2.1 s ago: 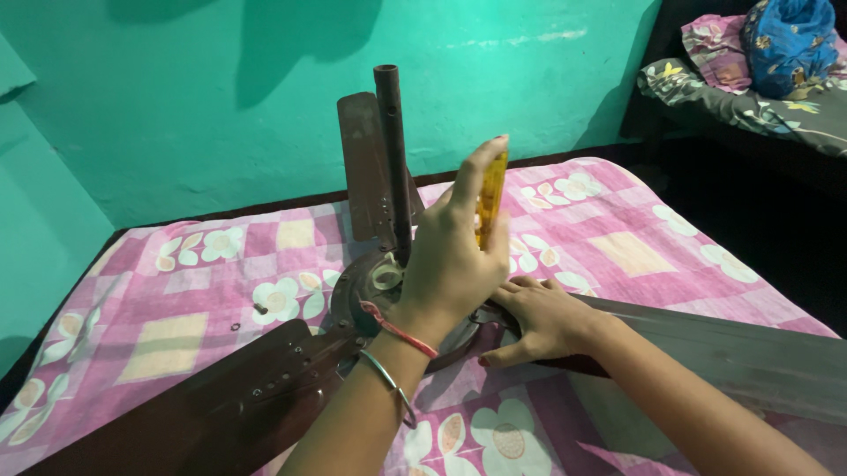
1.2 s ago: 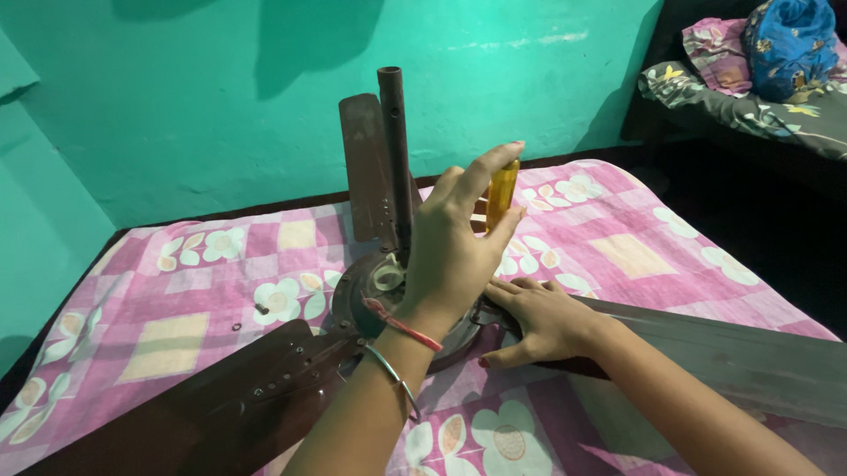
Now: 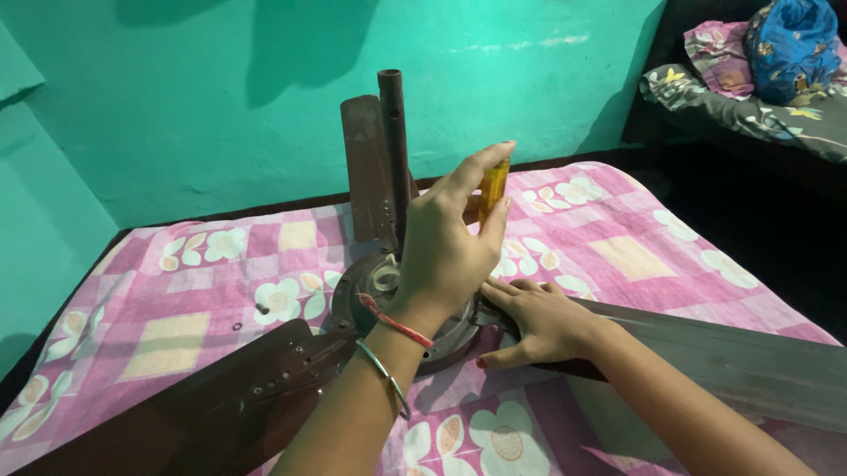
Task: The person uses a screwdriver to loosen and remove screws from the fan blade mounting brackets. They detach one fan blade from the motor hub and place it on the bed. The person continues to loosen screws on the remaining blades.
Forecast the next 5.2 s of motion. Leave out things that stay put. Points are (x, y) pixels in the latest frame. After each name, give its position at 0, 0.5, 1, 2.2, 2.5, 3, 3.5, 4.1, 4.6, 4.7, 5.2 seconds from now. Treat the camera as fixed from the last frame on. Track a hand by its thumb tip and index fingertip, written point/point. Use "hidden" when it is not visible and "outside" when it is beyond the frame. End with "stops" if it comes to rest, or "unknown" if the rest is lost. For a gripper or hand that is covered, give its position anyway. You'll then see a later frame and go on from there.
left hand: (511, 198)/(509, 135) (509, 204)/(506, 138) (513, 210)/(502, 141) (508, 210)/(507, 133) (512, 218)/(497, 137) (509, 216)/(499, 131) (500, 212)/(492, 130) (513, 210)/(503, 135) (500, 205)/(494, 130) (502, 205)/(494, 131) (522, 212)/(511, 130)
right hand: (488, 371)/(482, 279) (489, 372)/(480, 278) (489, 371)/(476, 278) (491, 371)/(477, 287) (491, 370)/(479, 292) (490, 371)/(478, 292) (492, 371)/(481, 292) (492, 368)/(478, 289) (489, 369)/(471, 275) (489, 370)/(471, 275) (490, 368)/(472, 295)

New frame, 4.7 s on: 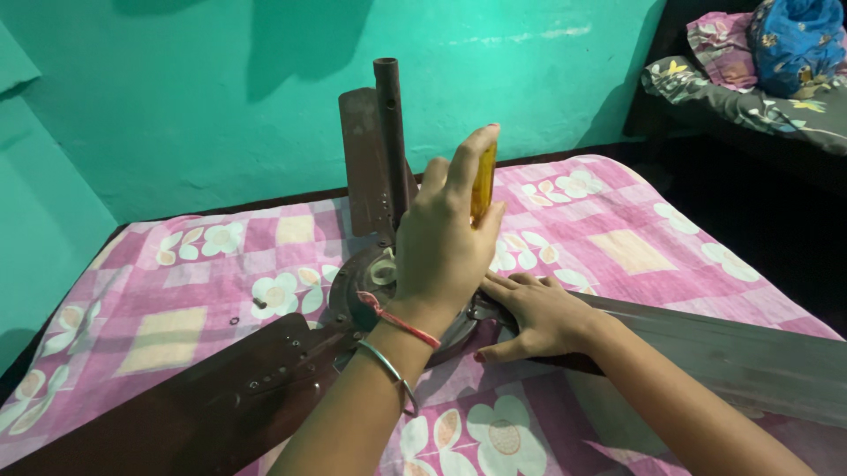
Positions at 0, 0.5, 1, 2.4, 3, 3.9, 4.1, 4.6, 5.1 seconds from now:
yellow-handled screwdriver: (480, 202) (498, 198) (486, 195) (481, 208) (334, 186) (441, 227) (458, 225) (479, 212) (477, 214)
left hand: (498, 200)/(489, 125) (518, 207)/(507, 123) (497, 201)/(483, 117) (508, 214)/(490, 133) (379, 171)/(276, 112) (482, 223)/(431, 156) (496, 228)/(457, 155) (513, 221)/(486, 137) (515, 219)/(489, 135)
right hand: (485, 366)/(468, 271) (486, 364)/(468, 291) (485, 363)/(472, 291) (482, 318)/(477, 300) (479, 314)/(469, 305) (475, 319)/(471, 306) (478, 319)/(474, 308) (478, 318)/(472, 306) (480, 318)/(469, 304)

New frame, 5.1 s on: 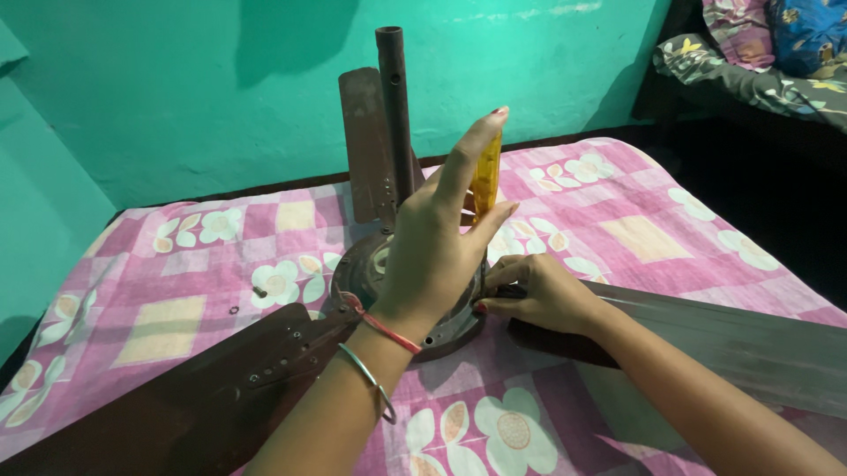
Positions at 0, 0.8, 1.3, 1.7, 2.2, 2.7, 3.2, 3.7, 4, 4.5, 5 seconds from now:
yellow-handled screwdriver: (484, 198) (494, 184) (505, 188) (502, 192) (501, 185) (416, 173) (198, 192) (129, 246) (101, 207) (405, 174) (487, 190)
small metal screw: hidden hidden hidden hidden hidden (483, 268) (318, 279) (255, 301) stops
left hand: (525, 204)/(497, 111) (514, 186)/(505, 94) (527, 192)/(519, 106) (522, 196)/(513, 111) (516, 195)/(511, 102) (449, 167)/(376, 90) (234, 186)/(141, 117) (164, 241)/(93, 175) (146, 204)/(19, 132) (436, 177)/(377, 82) (508, 192)/(480, 120)
right hand: (486, 309)/(475, 294) (486, 309)/(479, 295) (485, 307)/(480, 288) (486, 309)/(483, 291) (489, 307)/(485, 299) (487, 285)/(477, 268) (322, 293)/(310, 279) (250, 296)/(240, 279) (298, 290)/(296, 281) (490, 312)/(495, 277) (493, 313)/(490, 265)

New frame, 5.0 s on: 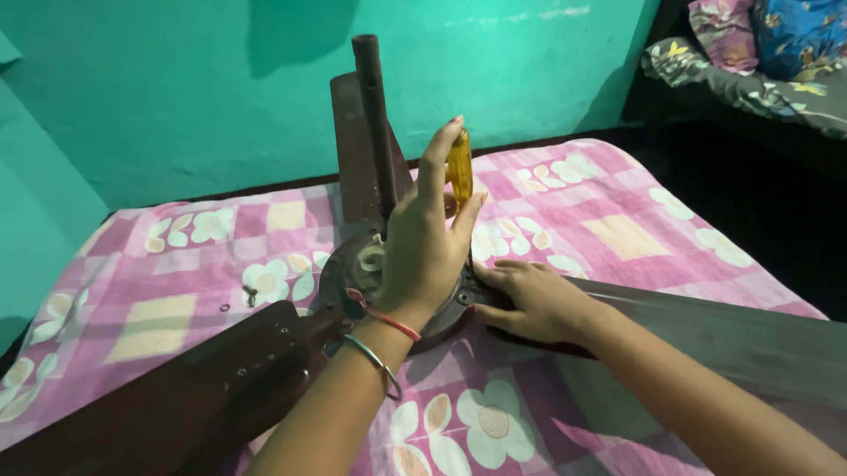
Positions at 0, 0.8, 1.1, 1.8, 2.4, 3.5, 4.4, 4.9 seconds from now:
yellow-handled screwdriver: (463, 193) (470, 190) (477, 185) (473, 186) (477, 186) (476, 184) (481, 177) (481, 178)
glossy brown fan blade: (701, 340) (701, 340) (683, 337) (662, 332) (665, 296) (674, 283) (672, 271) (672, 252)
left hand: (485, 195)/(454, 126) (486, 196)/(468, 108) (496, 189)/(482, 107) (501, 193)/(478, 112) (501, 185)/(486, 107) (506, 187)/(486, 108) (484, 176)/(489, 105) (492, 178)/(493, 99)
right hand: (477, 313)/(474, 266) (473, 316)/(477, 273) (483, 319)/(476, 272) (485, 370)/(473, 256) (533, 360)/(485, 279) (529, 353)/(483, 264) (665, 305)/(739, 289) (586, 275)/(584, 275)

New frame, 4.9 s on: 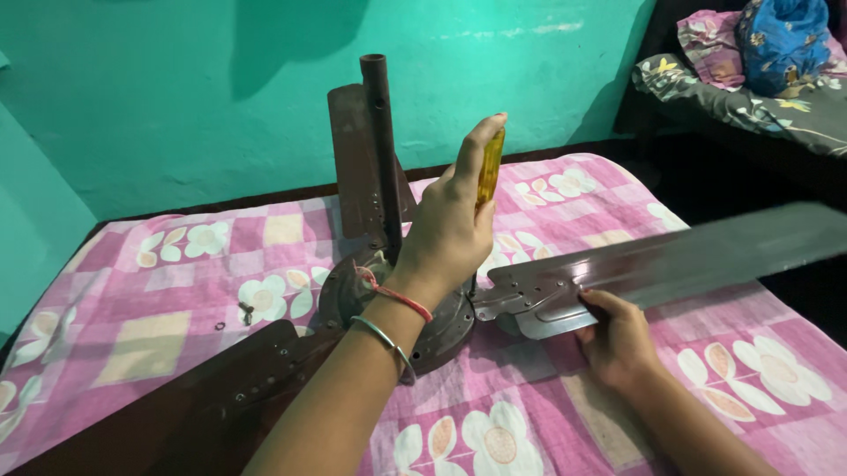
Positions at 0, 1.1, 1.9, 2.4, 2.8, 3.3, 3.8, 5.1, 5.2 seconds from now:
left hand: (496, 192)/(500, 113) (497, 186)/(488, 107) (503, 182)/(491, 111) (496, 186)/(479, 119) (499, 187)/(484, 114) (500, 188)/(487, 115) (500, 191)/(489, 117) (501, 187)/(484, 115) (497, 186)/(479, 113)

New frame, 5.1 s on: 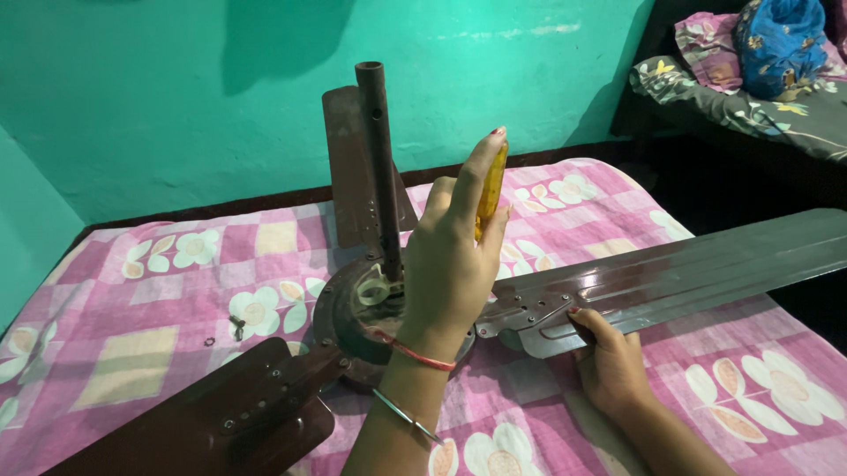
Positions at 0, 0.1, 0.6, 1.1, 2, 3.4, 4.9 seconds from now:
yellow-handled screwdriver: (487, 208) (486, 206) (485, 204) (486, 203) (485, 203) (494, 202) (491, 267)
left hand: (510, 205)/(494, 130) (506, 204)/(490, 129) (504, 205)/(487, 130) (501, 207)/(485, 133) (500, 204)/(489, 132) (505, 210)/(502, 126) (484, 291)/(476, 275)

